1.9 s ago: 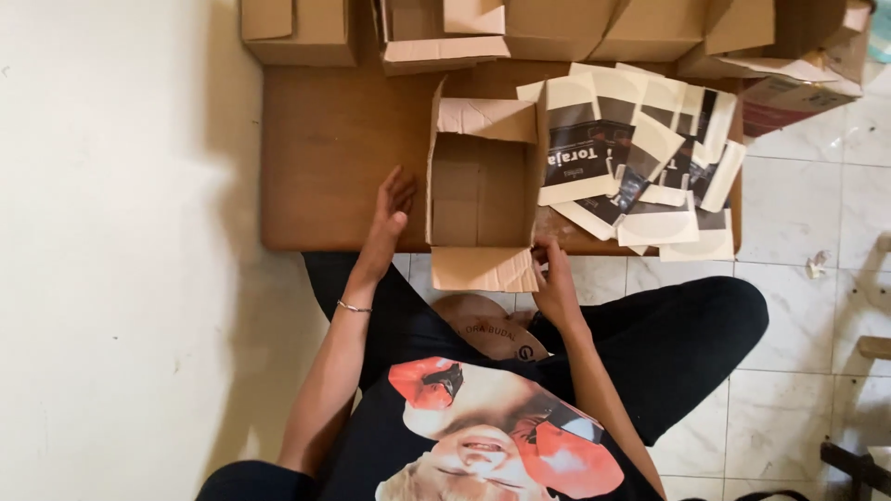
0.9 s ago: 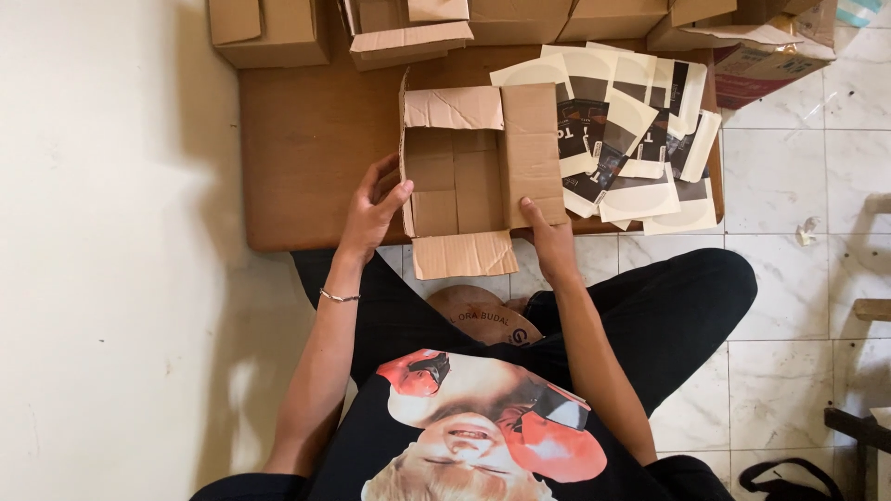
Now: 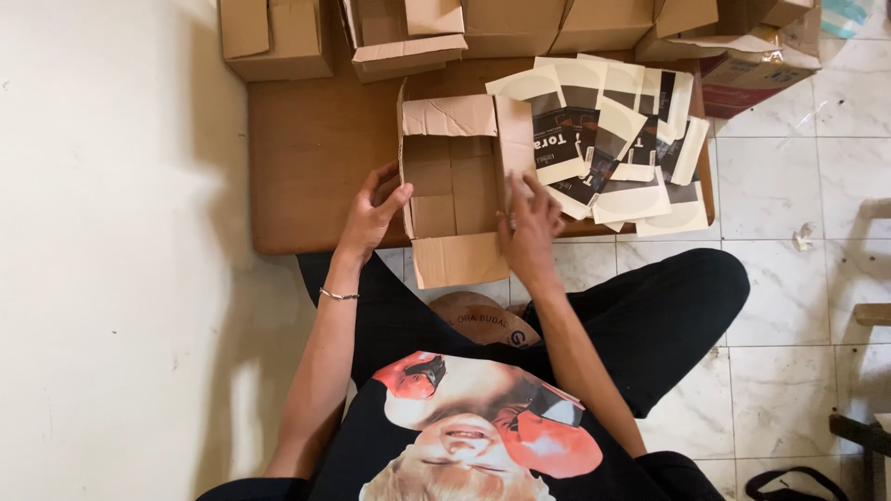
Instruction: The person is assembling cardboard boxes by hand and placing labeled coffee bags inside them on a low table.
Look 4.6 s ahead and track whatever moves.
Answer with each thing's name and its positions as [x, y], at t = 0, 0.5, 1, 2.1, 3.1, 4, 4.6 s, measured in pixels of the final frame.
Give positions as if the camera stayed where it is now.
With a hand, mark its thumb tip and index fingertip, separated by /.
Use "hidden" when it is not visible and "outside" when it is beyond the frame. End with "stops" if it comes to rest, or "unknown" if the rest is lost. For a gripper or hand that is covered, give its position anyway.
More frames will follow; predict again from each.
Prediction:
left hand: [412, 186]/[398, 162] [404, 179]/[413, 146] [389, 209]/[387, 180] [421, 175]/[398, 132] [414, 184]/[395, 137] [422, 186]/[394, 140] [407, 171]/[387, 128]
right hand: [498, 214]/[504, 178] [500, 221]/[488, 183] [501, 217]/[484, 179] [501, 197]/[497, 181] [508, 152]/[496, 90] [504, 145]/[492, 104] [483, 181]/[499, 113]

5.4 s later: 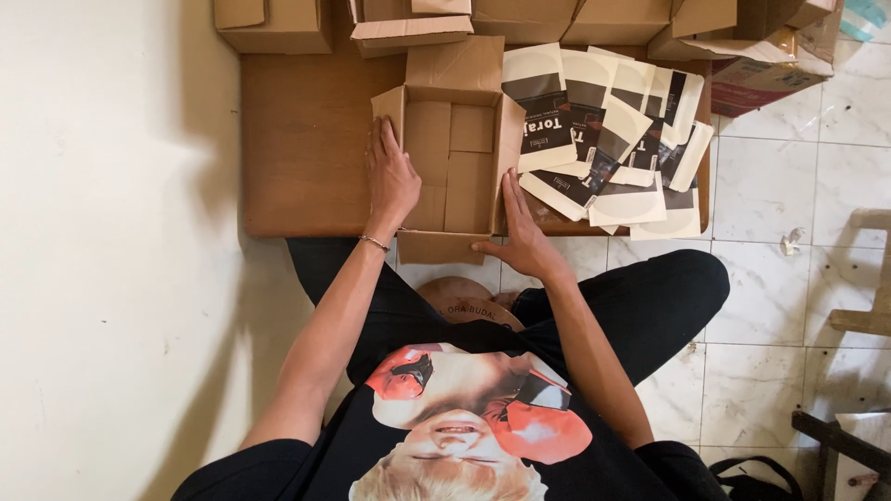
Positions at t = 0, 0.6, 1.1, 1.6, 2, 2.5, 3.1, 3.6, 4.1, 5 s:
black and cream Toraja coffee bag: [675, 154] [675, 154] [675, 154] [674, 165] [654, 167] [661, 162] [660, 162] [662, 161] [684, 151] [621, 210]
right hand: [473, 246]/[503, 171] [511, 205]/[513, 173] [570, 150]/[592, 127] [669, 143]/[680, 128] [637, 142]/[665, 142] [683, 138]/[673, 134] [685, 143]/[673, 136] [690, 148]/[700, 141] [741, 126]/[739, 130] [705, 175]/[704, 182]

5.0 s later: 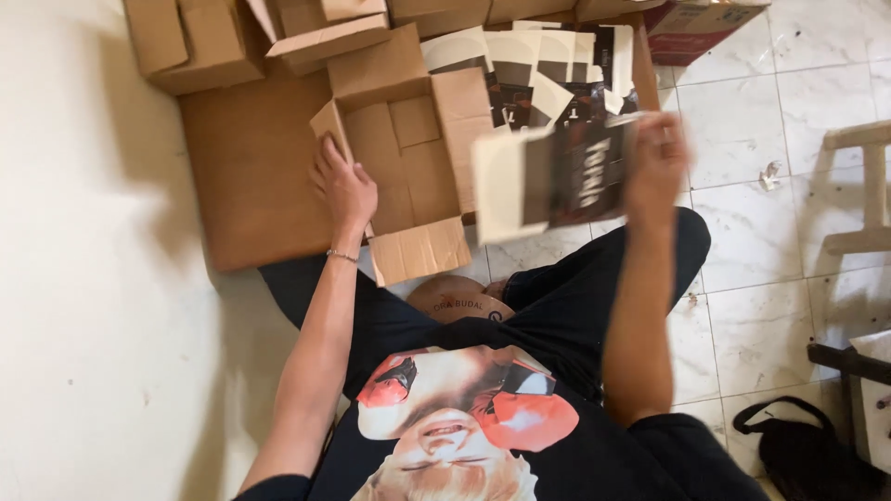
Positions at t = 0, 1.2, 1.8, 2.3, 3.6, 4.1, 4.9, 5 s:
small open cardboard box: [398, 159] [407, 150] [420, 156] [411, 159] stops
black and cream Toraja coffee bag: [564, 177] [378, 210] [365, 204] [393, 181] [399, 173] stops
left hand: [361, 169]/[330, 136] [352, 225]/[362, 216] [343, 220]/[354, 222] [372, 211]/[375, 188] [377, 140]/[375, 135] [370, 135]/[369, 123] [354, 137]/[367, 142] [349, 136]/[366, 144]
right hand: [638, 126]/[640, 133] [446, 215]/[448, 172] [451, 212]/[447, 163] [432, 181]/[431, 150] [424, 132]/[430, 125] [412, 126]/[419, 123] [426, 117]/[420, 105] [429, 116]/[421, 112]

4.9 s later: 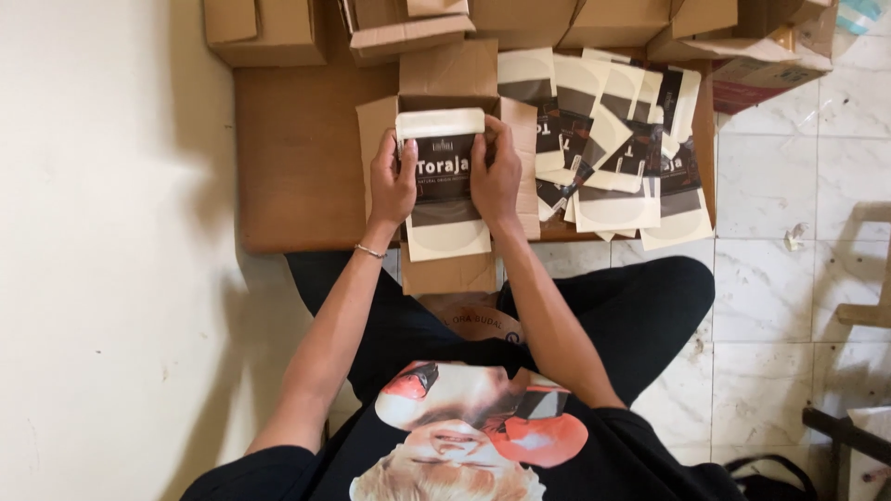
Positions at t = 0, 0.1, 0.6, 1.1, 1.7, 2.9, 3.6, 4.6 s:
black and cream Toraja coffee bag: [444, 184] [445, 179] [448, 183] [446, 184] [447, 184] [448, 204] [446, 192] [449, 184]
left hand: [410, 139]/[420, 146] [406, 137]/[419, 148] [410, 137]/[420, 154] [411, 137]/[419, 154] [413, 138]/[420, 154] [419, 155]/[420, 165] [413, 144]/[417, 159] [416, 140]/[421, 153]
right hand: [484, 132]/[479, 118] [485, 130]/[477, 125] [490, 132]/[479, 143] [480, 130]/[479, 144] [483, 129]/[481, 148] [475, 148]/[486, 166] [477, 136]/[479, 147] [488, 127]/[485, 142]

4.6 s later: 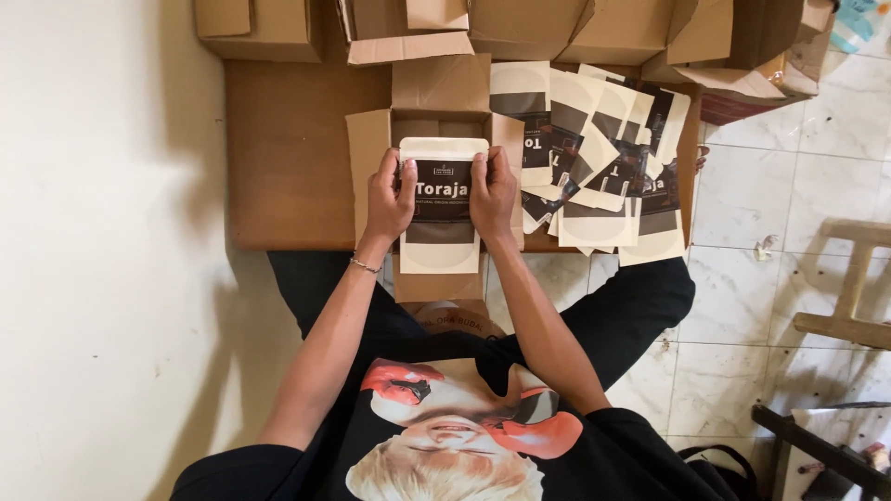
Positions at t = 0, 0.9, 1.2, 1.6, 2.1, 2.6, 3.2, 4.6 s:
right hand: [481, 154]/[477, 167] [479, 154]/[478, 168] [476, 154]/[480, 170] [489, 156]/[482, 170] [481, 154]/[479, 169] [466, 153]/[477, 167] [482, 155]/[480, 171] [451, 160]/[476, 169]

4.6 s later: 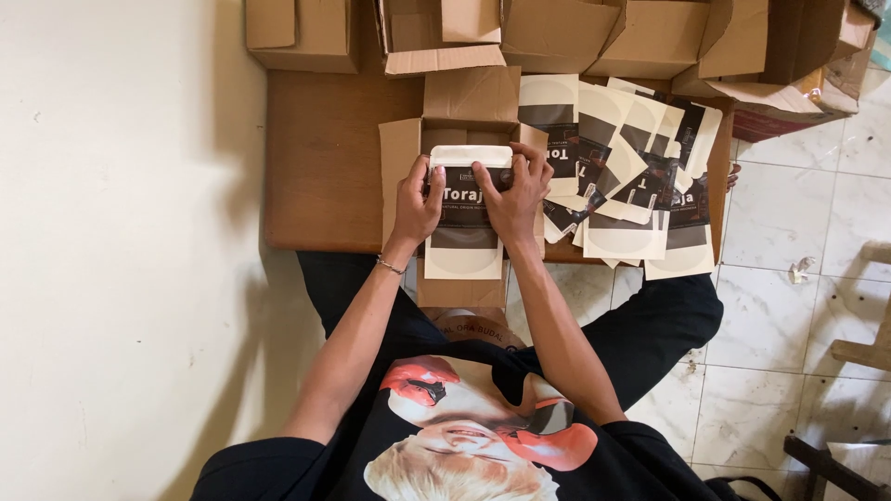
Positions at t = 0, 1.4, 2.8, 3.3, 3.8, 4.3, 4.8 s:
right hand: [477, 162]/[501, 172] [484, 158]/[501, 169] [503, 157]/[501, 171] [472, 163]/[500, 170] [507, 158]/[501, 169] [496, 156]/[501, 168] [481, 155]/[503, 167]

